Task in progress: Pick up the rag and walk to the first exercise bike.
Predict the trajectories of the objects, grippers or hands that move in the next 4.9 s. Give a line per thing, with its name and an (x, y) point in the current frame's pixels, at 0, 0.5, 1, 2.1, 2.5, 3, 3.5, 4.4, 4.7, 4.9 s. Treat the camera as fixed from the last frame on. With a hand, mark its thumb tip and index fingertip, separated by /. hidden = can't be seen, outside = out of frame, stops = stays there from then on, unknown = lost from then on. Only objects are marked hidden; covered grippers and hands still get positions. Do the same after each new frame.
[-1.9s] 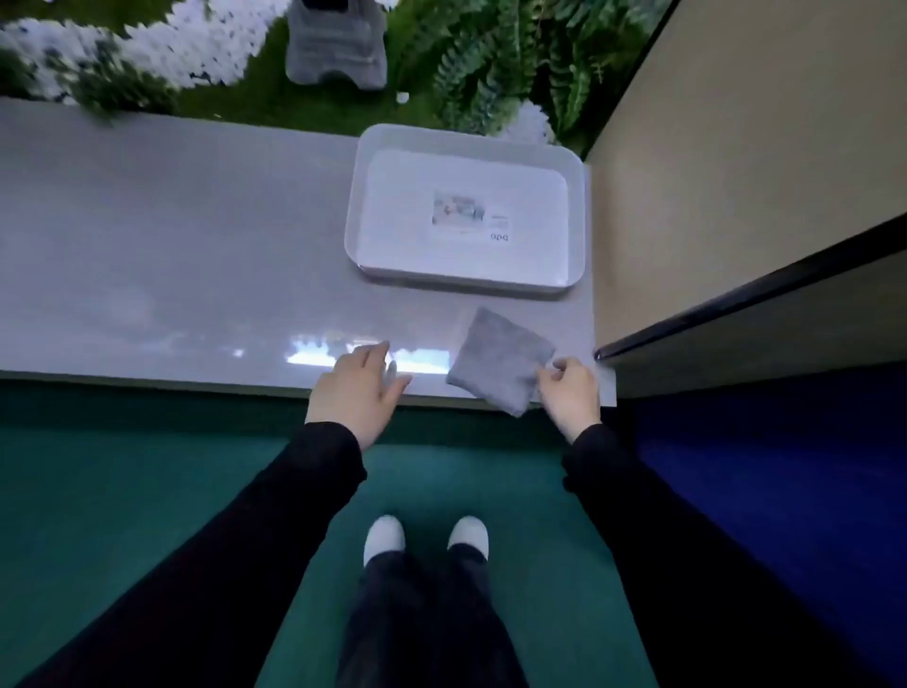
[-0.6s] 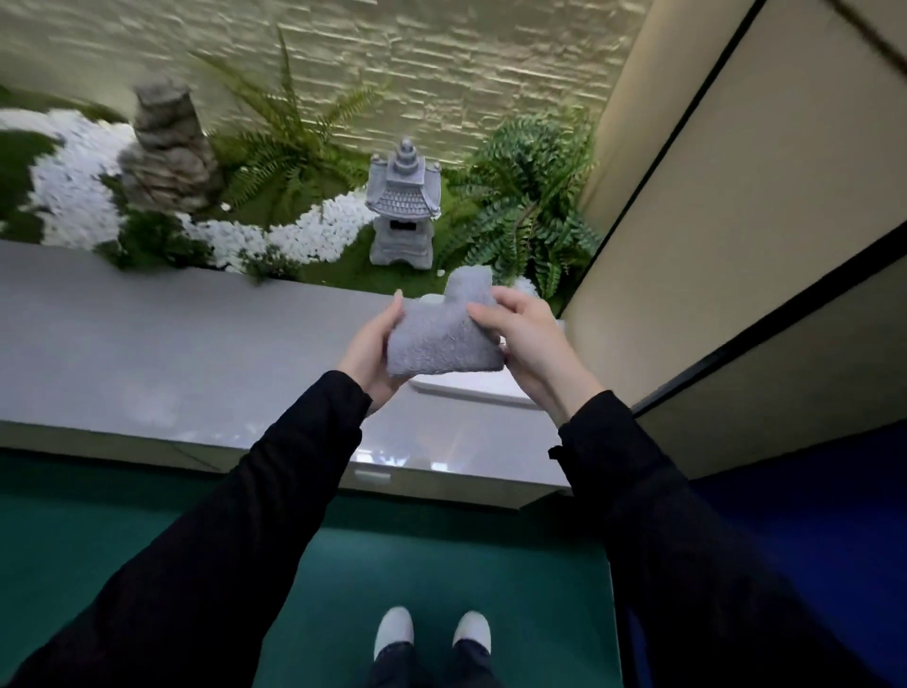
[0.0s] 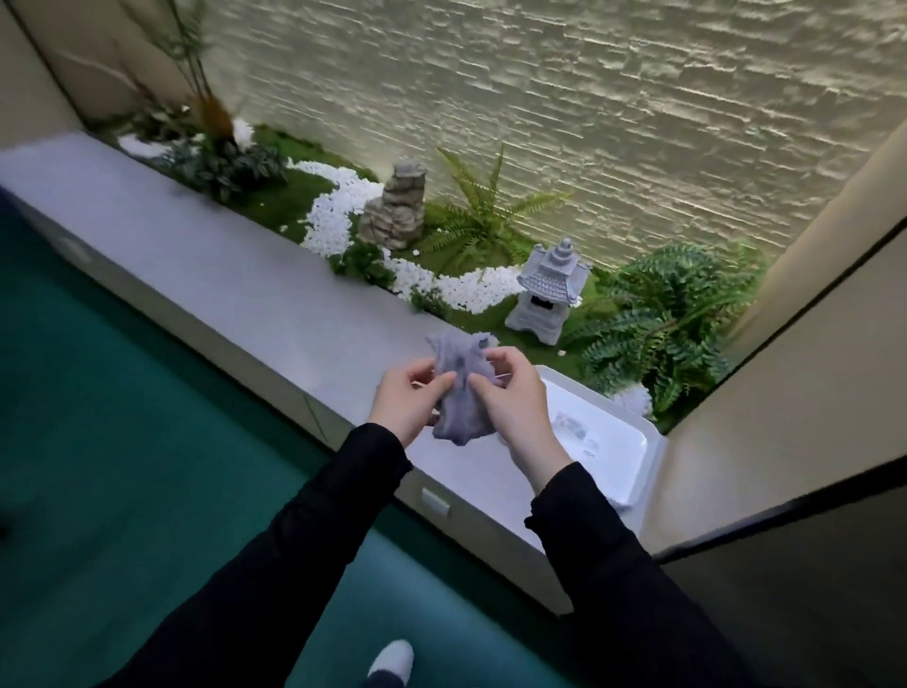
gray cleaning rag: (462, 386) (407, 508) outside hidden hidden hidden hidden hidden hidden hidden
left hand: (451, 377)/(459, 371) (384, 527)/(382, 492) outside unknown
right hand: (473, 377)/(475, 360) (401, 504)/(395, 487) outside unknown

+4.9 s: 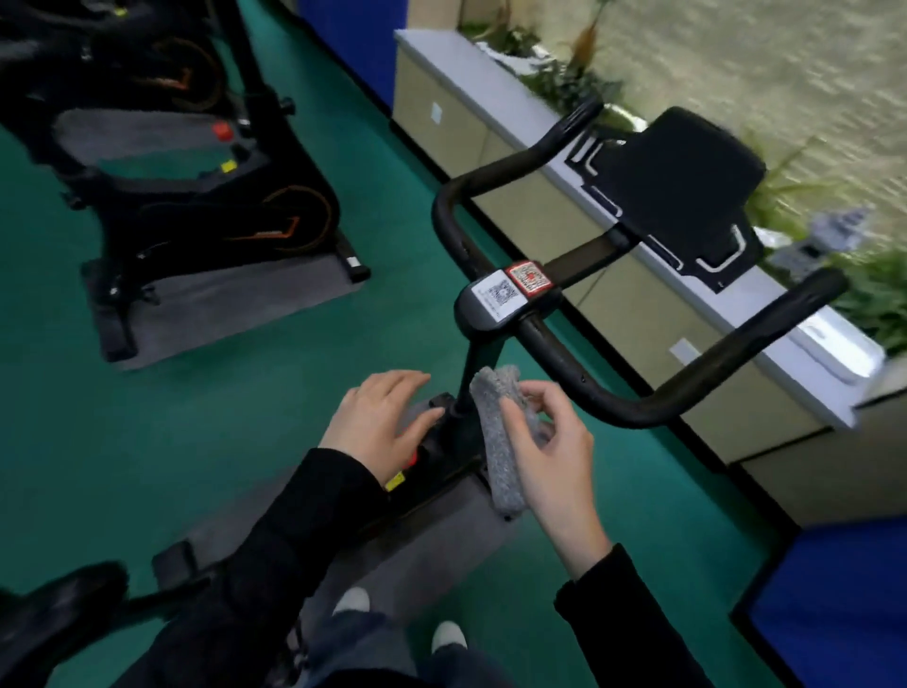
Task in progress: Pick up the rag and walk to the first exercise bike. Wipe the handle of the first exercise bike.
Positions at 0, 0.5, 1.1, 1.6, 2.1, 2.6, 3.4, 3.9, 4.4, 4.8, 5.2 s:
gray cleaning rag: (500, 437) (562, 332) (549, 335) (565, 352) (584, 365) (591, 379) (489, 397) (490, 371) (488, 376) (532, 424) (567, 443)
left hand: (439, 406)/(429, 369) (513, 328)/(516, 288) (504, 326)/(517, 290) (505, 324)/(516, 289) (503, 318)/(515, 290) (504, 321)/(517, 291) (491, 316)/(510, 292) (486, 322)/(510, 295) (487, 319)/(513, 294) (488, 316)/(513, 294) (515, 326)/(530, 307)
right hand: (502, 399)/(506, 400) (557, 319)/(567, 309) (537, 329)/(541, 322) (560, 326)/(563, 322) (564, 320)/(567, 328) (587, 339)/(585, 347) (513, 378)/(513, 374) (503, 360)/(512, 355) (509, 368)/(510, 366) (557, 410)/(561, 417) (600, 429)/(610, 433)

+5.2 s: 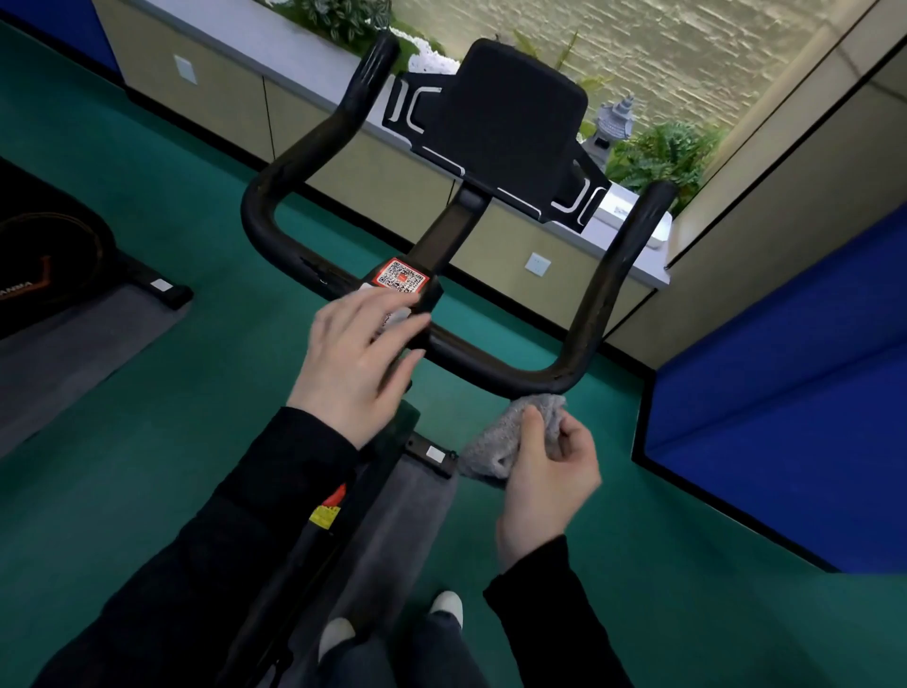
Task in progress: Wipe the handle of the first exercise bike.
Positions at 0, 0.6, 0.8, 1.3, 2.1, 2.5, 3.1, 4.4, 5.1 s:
gray cleaning rag: (507, 438) (548, 428) (555, 410) (577, 364) (561, 361) (562, 342) (599, 353) (556, 397) (592, 386)
left hand: (413, 345)/(419, 316) (464, 362)/(463, 337) (470, 360)/(464, 337) (479, 368)/(465, 338) (478, 370)/(464, 339) (478, 370)/(465, 340) (491, 366)/(467, 339) (567, 383)/(539, 369) (586, 379)/(547, 361)
right hand: (533, 411)/(542, 411) (568, 402)/(582, 395) (556, 398)/(566, 381) (569, 356)/(559, 346) (531, 360)/(526, 365) (553, 330)/(542, 327) (609, 351)/(617, 333) (568, 370)/(556, 355) (604, 360)/(598, 351)

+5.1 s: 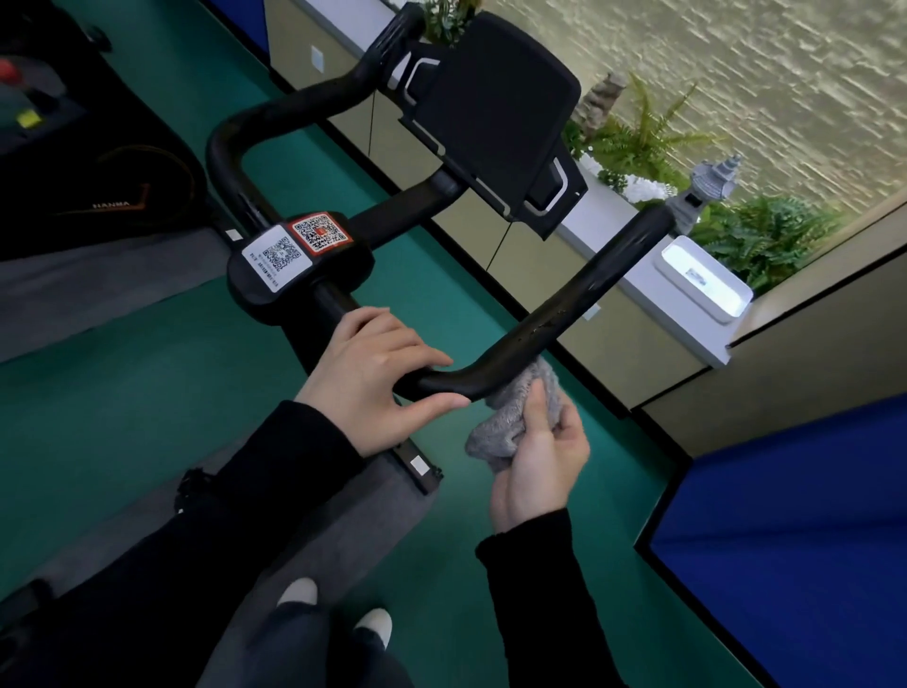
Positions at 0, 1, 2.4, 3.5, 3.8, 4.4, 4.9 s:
gray cleaning rag: (510, 414) (513, 319) (501, 334) (568, 318) (561, 350) (541, 375) (525, 385)
left hand: (471, 392)/(451, 365) (472, 384)/(459, 369) (477, 384)/(466, 370) (527, 346)/(519, 309) (519, 354)/(512, 328) (526, 350)/(518, 327) (528, 347)/(520, 325)
right hand: (532, 388)/(530, 378) (503, 311)/(499, 299) (481, 326)/(471, 323) (574, 314)/(578, 297) (582, 340)/(591, 334) (550, 360)/(561, 353) (536, 358)/(540, 341)

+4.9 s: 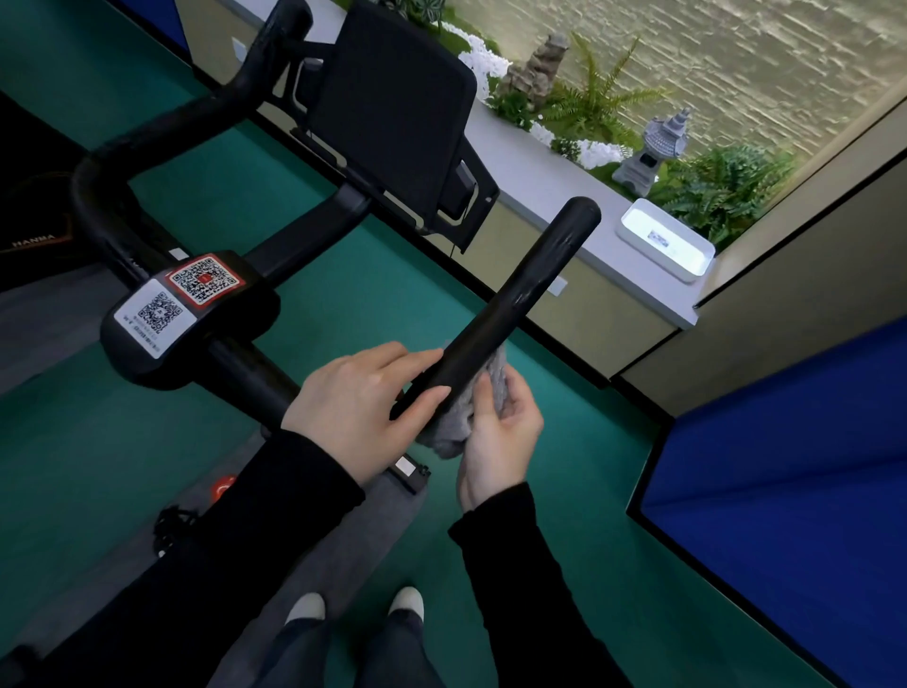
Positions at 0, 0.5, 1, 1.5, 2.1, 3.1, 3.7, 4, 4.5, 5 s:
gray cleaning rag: (468, 407) (462, 403) (468, 375) (498, 382) (521, 323) (566, 284) (512, 306) (486, 298) (482, 297) (498, 270)
left hand: (449, 382)/(446, 351) (450, 385)/(448, 353) (452, 377)/(450, 343) (480, 354)/(474, 311) (476, 354)/(474, 312) (478, 348)/(476, 307) (480, 349)/(474, 306) (480, 349)/(477, 312) stops
right hand: (477, 376)/(477, 358) (471, 371)/(466, 350) (478, 353)/(475, 329) (513, 362)/(522, 344) (527, 317)/(534, 296) (565, 273)/(572, 258) (499, 303)/(495, 284) (472, 295)/(462, 285) (464, 294)/(456, 288) (489, 266)/(492, 261)

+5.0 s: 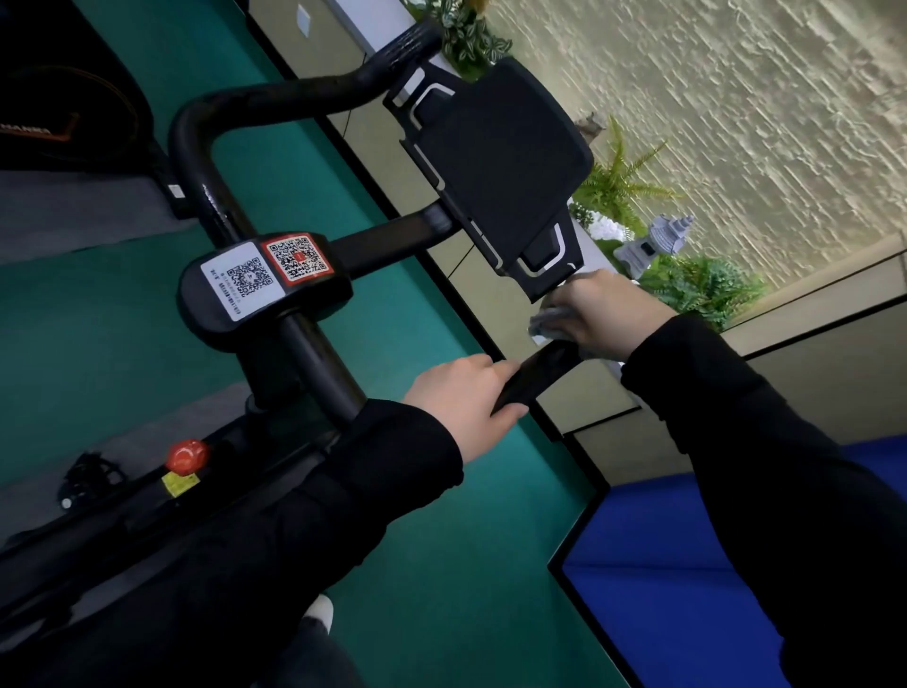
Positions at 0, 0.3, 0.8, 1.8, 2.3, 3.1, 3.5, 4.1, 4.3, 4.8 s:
gray cleaning rag: (550, 323) (540, 339) (586, 300) (588, 367) (620, 350) (598, 358) (582, 365) (592, 362) (612, 351) (655, 283)
left hand: (529, 392)/(524, 357) (528, 392)/(524, 355) (542, 388)/(527, 358) (543, 377)/(545, 340) (543, 377)/(546, 343) (544, 378)/(550, 346) (551, 377)/(549, 342) (568, 356)/(572, 319) stops
right hand: (544, 318)/(544, 313) (536, 335)/(528, 331) (575, 295)/(573, 286) (598, 366)/(605, 357) (637, 347)/(639, 342) (608, 353)/(610, 340) (597, 351)/(603, 328) (615, 340)/(607, 327) (634, 330)/(629, 313) (654, 280)/(648, 266)

